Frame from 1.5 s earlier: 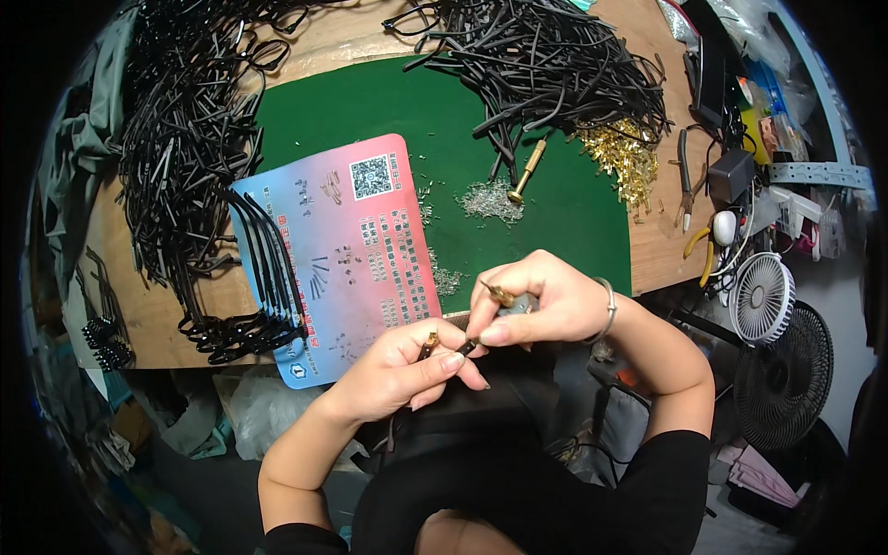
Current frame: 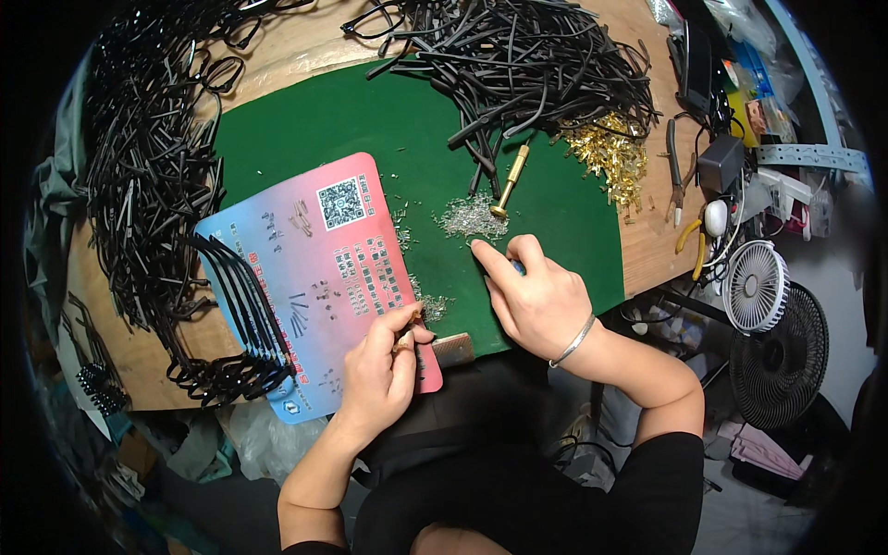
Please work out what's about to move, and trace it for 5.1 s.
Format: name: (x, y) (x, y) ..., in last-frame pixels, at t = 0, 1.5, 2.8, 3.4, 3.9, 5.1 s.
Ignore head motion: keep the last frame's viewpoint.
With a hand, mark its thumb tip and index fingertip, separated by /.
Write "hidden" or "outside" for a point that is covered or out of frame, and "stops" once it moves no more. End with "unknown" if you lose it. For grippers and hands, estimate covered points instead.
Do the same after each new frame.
electric screwdriver with brass tip: (518, 268) hidden hidden hidden outside (486, 317)
black eyeglass frame front: hidden hidden hidden hidden (335, 288) (414, 363)
black temple arm: (412, 323) (405, 327) (390, 304) (437, 349) hidden (319, 367)
black temple arm: (394, 354) (402, 349) hidden (387, 400) (389, 377) (380, 394)
left hand: (404, 340)/(411, 304) (402, 340)/(405, 302) (386, 324)/(416, 303) (399, 381)/(405, 312) (368, 306)/(367, 299) (370, 305)/(372, 296)
right hand: (498, 286)/(483, 246) (450, 353)/(438, 329) (473, 306)/(458, 270) (362, 57)/(376, 53) outside (466, 338)/(460, 314)

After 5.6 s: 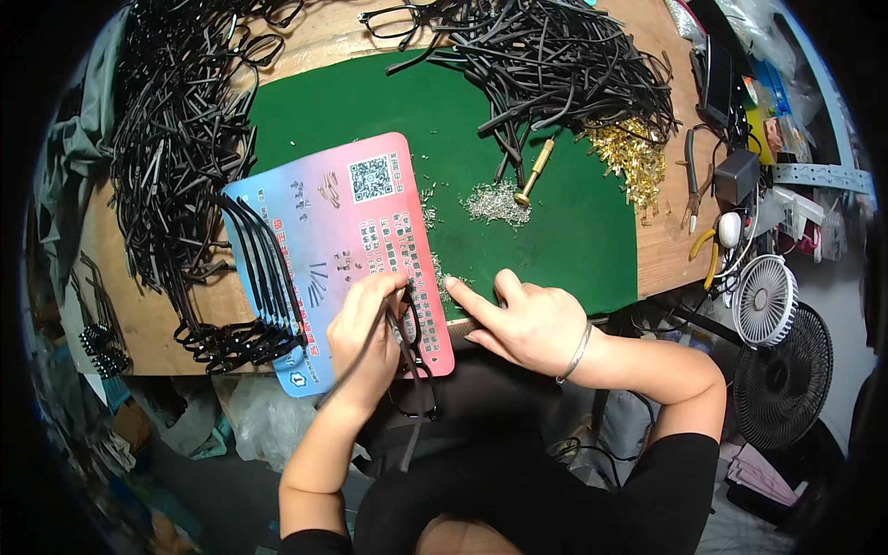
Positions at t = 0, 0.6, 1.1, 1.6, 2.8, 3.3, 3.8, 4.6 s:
electric screwdriver with brass tip: (502, 301) (529, 285) (512, 292) (501, 288) (454, 278) (449, 276) (501, 282) (521, 286)
black eyeglass frame front: (413, 352) (415, 353) (417, 352) (415, 356) (413, 360) (413, 360) (404, 282) (403, 283)
black temple arm: (358, 352) (347, 344) (348, 351) (337, 343) (316, 300) (319, 278) (301, 255) (303, 248)
black temple arm: (416, 386) (395, 386) (400, 391) (403, 390) (385, 384) (380, 379) (371, 412) (356, 467)
left hand: (392, 300)/(399, 278) (391, 291)/(398, 275) (386, 290)/(397, 276) (393, 299)/(403, 276) (390, 298)/(399, 271) (389, 289)/(397, 268) (349, 247)/(346, 206) (437, 370)/(432, 361)
right hand: (481, 336)/(458, 286) (513, 308)/(492, 276) (506, 310)/(480, 282) (499, 301)/(466, 276) (458, 300)/(425, 277) (452, 297)/(420, 272) (486, 312)/(466, 279) (509, 317)/(492, 273)

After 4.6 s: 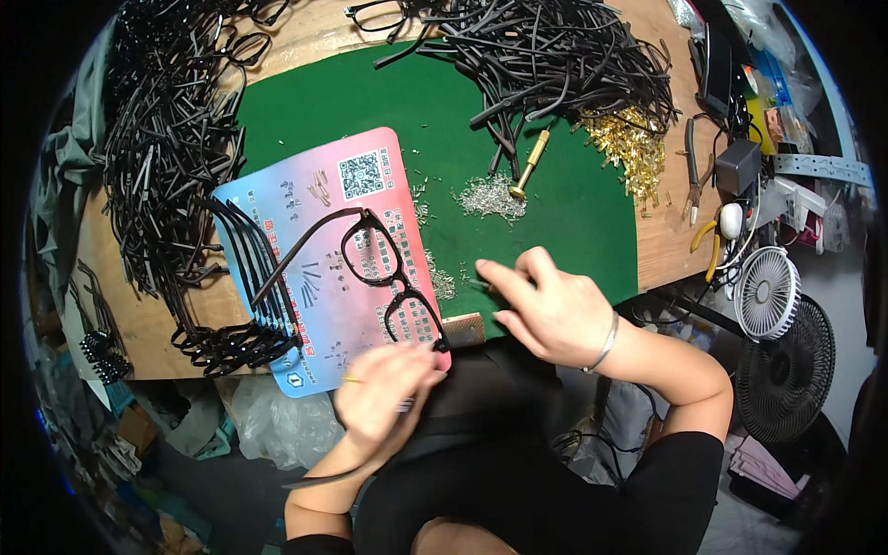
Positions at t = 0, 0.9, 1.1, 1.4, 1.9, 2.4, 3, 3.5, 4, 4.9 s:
electric screwdriver with brass tip: (519, 282) (513, 294) (518, 290) (515, 289) (510, 288) (470, 326) (459, 325) (468, 326) (510, 302) (515, 281)
black eyeglass frame front: (398, 282) (388, 281) (388, 281) (387, 278) (380, 278) (383, 276) (389, 273) (399, 271) (270, 529) hidden
black temple arm: (296, 248) (270, 256) (273, 255) (279, 251) (249, 250) (274, 236) (279, 233) (286, 214) (293, 443) hidden
black temple arm: (354, 469) (389, 446) (396, 444) (413, 419) (406, 438) (381, 431) (384, 427) (377, 425) (207, 463) hidden
stack of assembled black eyeglasses: (247, 326) (247, 326) (247, 326) (247, 326) (247, 326) (247, 326) (247, 326) (247, 326) (247, 326) (258, 358)
left hand: (434, 370)/(428, 360) (432, 365)/(427, 354) (429, 365)/(428, 354) (431, 351)/(435, 344) (429, 352)/(426, 348) (411, 353)/(411, 349) (416, 351)/(410, 350) (419, 348)/(413, 350) (223, 539)/(216, 522) (285, 382)/(266, 352)
right hand: (507, 313)/(489, 269) (509, 309)/(481, 279) (510, 304)/(485, 274) (506, 301)/(474, 268) (508, 302)/(472, 272) (470, 351)/(432, 340) (472, 345)/(428, 332) (473, 347)/(436, 325) (495, 312)/(479, 280) (502, 291)/(491, 267)

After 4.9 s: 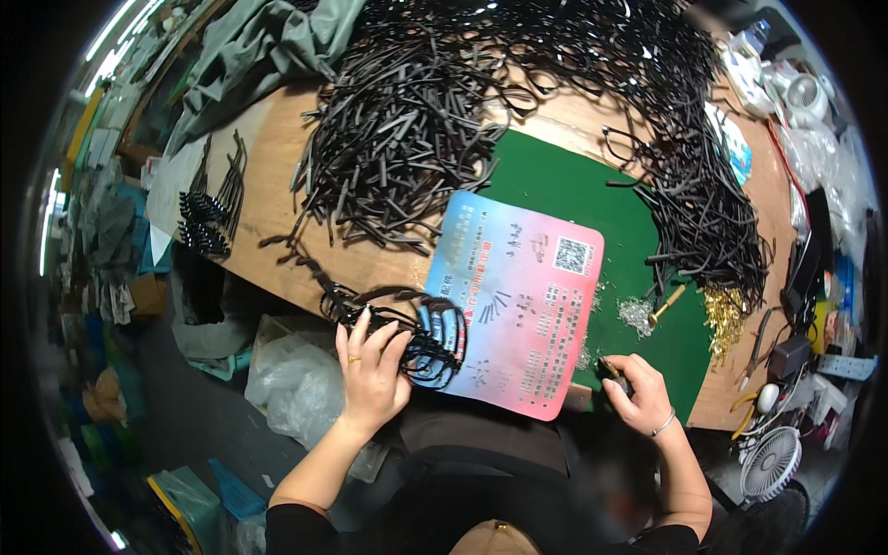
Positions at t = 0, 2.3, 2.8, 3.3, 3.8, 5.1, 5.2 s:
electric screwdriver with brass tip: (619, 379) (704, 306) (706, 313) (705, 311) (701, 326) (623, 402) (624, 386)
black temple arm: hidden (510, 321) (560, 363) (568, 375) (577, 382) (519, 447) (518, 445)
left hand: (396, 365)/(405, 333) (470, 295)/(476, 277) (561, 368)/(570, 351) (569, 378)/(578, 364) (576, 388)/(583, 375) (577, 423)/(584, 424) (576, 421)/(585, 421)
right hand: (607, 382)/(608, 363) (693, 302)/(698, 303) (691, 311)/(697, 310) (692, 311)/(699, 315) (688, 320)/(696, 328) (596, 422)/(593, 414) (596, 412)/(586, 401)

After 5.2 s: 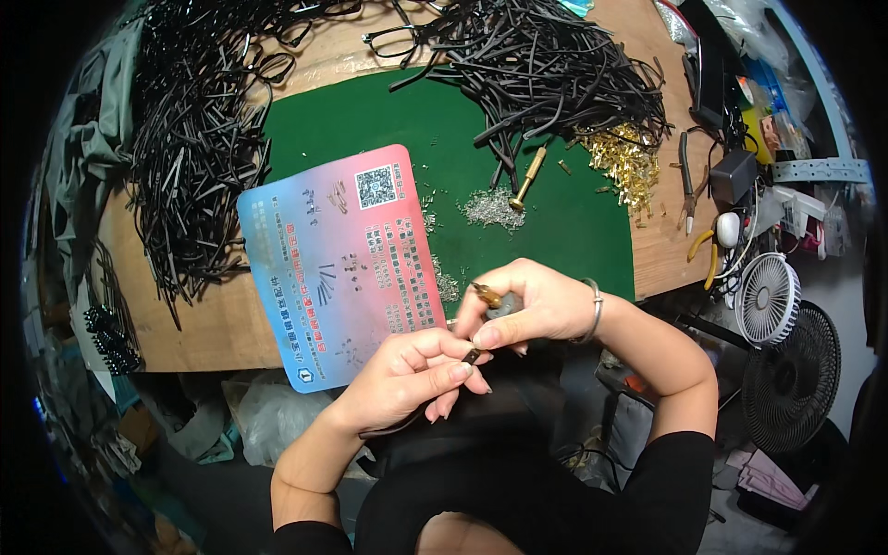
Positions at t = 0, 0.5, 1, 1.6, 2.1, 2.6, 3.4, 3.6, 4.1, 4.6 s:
electric screwdriver with brass tip: (505, 302) (512, 306) (551, 270) (552, 269) (547, 265) (522, 285) (478, 321) (478, 322) (463, 312) (490, 299)
black temple arm: (409, 420) (451, 335) (433, 306) (422, 311) (428, 306) (433, 302) (430, 300) (430, 302) (430, 300) (419, 293)
left hand: (465, 367)/(483, 360) (442, 340)/(453, 313) (429, 316)/(434, 289) (423, 320)/(427, 295) (427, 316)/(432, 292) (433, 308)/(432, 285) (431, 305)/(432, 283) (430, 305)/(431, 283) (430, 304)/(431, 280) (424, 301)/(427, 278)
right hand: (478, 351)/(469, 339) (494, 323)/(500, 290) (534, 287)/(521, 247) (533, 287)/(521, 245) (531, 281)/(515, 246) (469, 331)/(452, 306) (466, 313)/(440, 311) (463, 313)/(439, 309) (452, 318)/(441, 306) (494, 333)/(475, 297)

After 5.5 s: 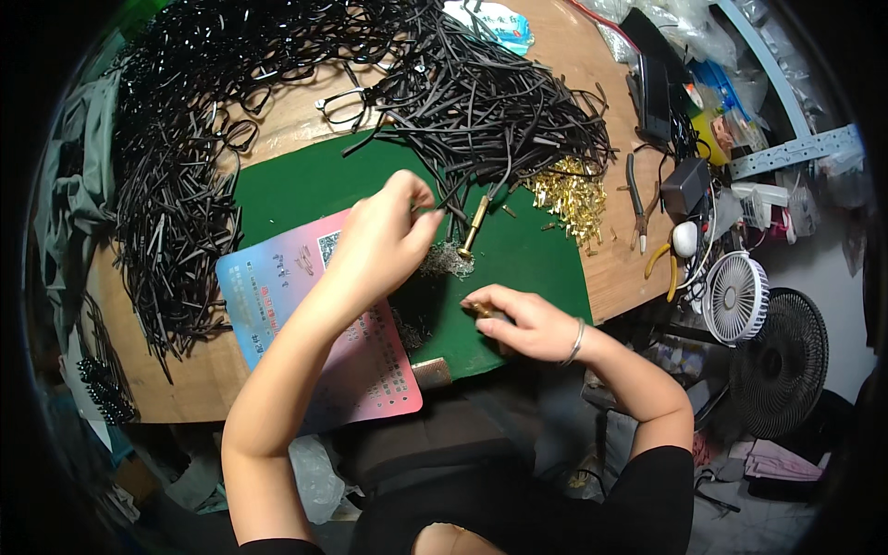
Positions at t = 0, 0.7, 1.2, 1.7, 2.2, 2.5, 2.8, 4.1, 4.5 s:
electric screwdriver with brass tip: (493, 316) (509, 320) (462, 350) (454, 362) (471, 325) (480, 305) (483, 304) hidden hidden
black temple arm: (416, 211) (365, 412) (391, 405) (393, 406) (367, 384) (376, 376) (371, 377) (372, 375) (385, 372)
black temple arm: (447, 204) (390, 382) (419, 379) (422, 383) (383, 356) (390, 350) stops
left hand: (428, 215)/(416, 204) (395, 394)/(394, 376) (416, 385)/(430, 365) (424, 391)/(432, 367) (383, 365)/(387, 342) (389, 355)/(393, 331) stops
right hand: (483, 322)/(472, 303) (468, 329)/(477, 316) (424, 358)/(428, 346) (423, 368)/(412, 364) (473, 330)/(462, 295) (470, 322)/(451, 290) (472, 321)/(454, 290) (446, 353)/(426, 327) (428, 375)/(408, 350)

